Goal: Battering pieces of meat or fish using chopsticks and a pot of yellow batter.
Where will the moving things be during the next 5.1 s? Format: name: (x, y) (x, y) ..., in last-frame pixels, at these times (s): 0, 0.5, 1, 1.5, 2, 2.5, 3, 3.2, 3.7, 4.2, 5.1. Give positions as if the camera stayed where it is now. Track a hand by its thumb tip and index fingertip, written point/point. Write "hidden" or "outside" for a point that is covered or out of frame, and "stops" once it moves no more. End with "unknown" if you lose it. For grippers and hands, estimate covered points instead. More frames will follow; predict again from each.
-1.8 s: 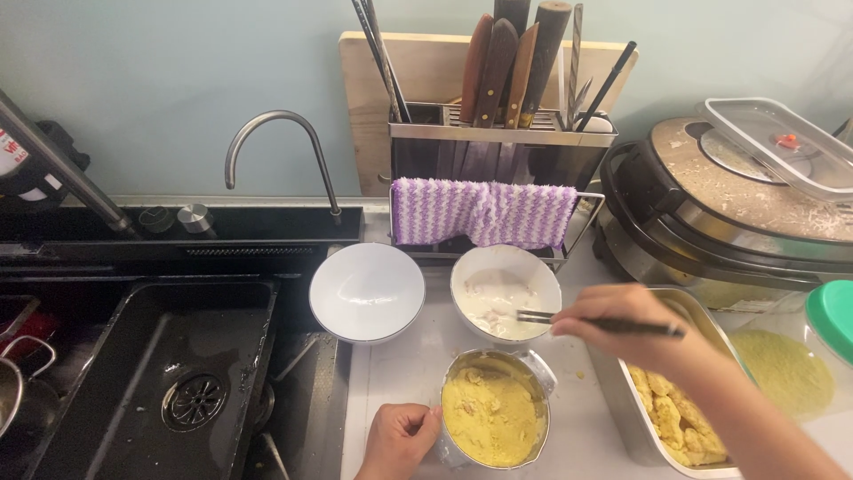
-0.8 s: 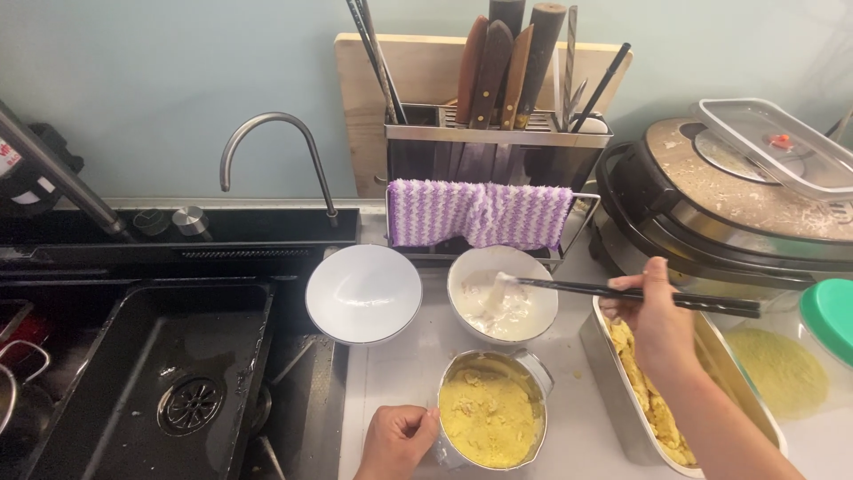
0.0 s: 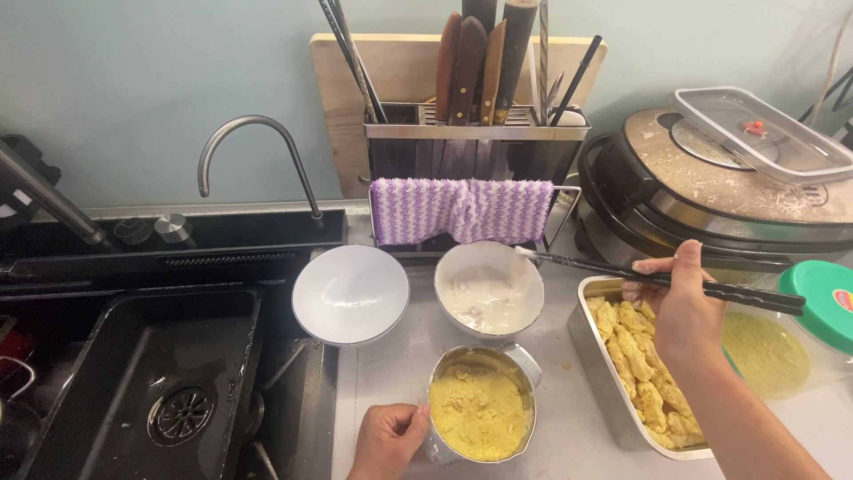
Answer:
pair of black chopsticks: (660, 279) (672, 279) (676, 283) (665, 315) (603, 348) (484, 235) (473, 229) stops
strip of battered meat: (518, 265) (518, 263) (520, 270) (509, 313) (461, 388) (461, 388) (461, 388) hidden hidden hidden hidden
right hand: (693, 246)/(646, 272) (706, 246)/(661, 269) (707, 246)/(660, 273) (723, 274)/(676, 313) (568, 336)/(552, 355) (467, 218)/(482, 241) (467, 436)/(478, 436) (463, 437)/(470, 438) (456, 395)/(459, 354) (468, 406)/(459, 371) (455, 410)/(445, 370)

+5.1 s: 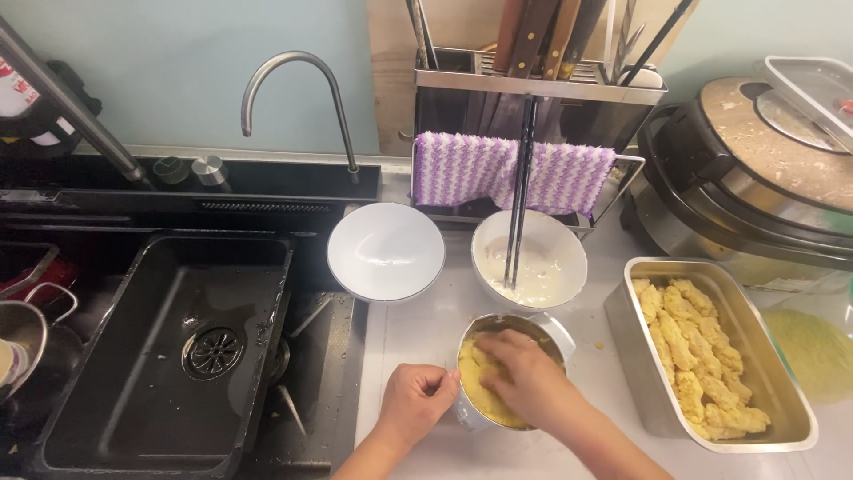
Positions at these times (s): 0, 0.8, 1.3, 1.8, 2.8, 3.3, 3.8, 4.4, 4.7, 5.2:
pair of black chopsticks: (520, 193) (520, 193) (520, 193) (520, 193) (520, 193) (520, 193) (520, 193) (649, 215) (597, 250) (630, 274)
right hand: (487, 379)/(479, 339) (484, 385)/(473, 348) (490, 382)/(479, 347) (490, 376)/(483, 342) (507, 375)/(495, 353) (740, 327)/(730, 323) (561, 204)/(560, 211) (619, 199)/(609, 215) (575, 235)/(566, 248) (586, 281)/(578, 268)

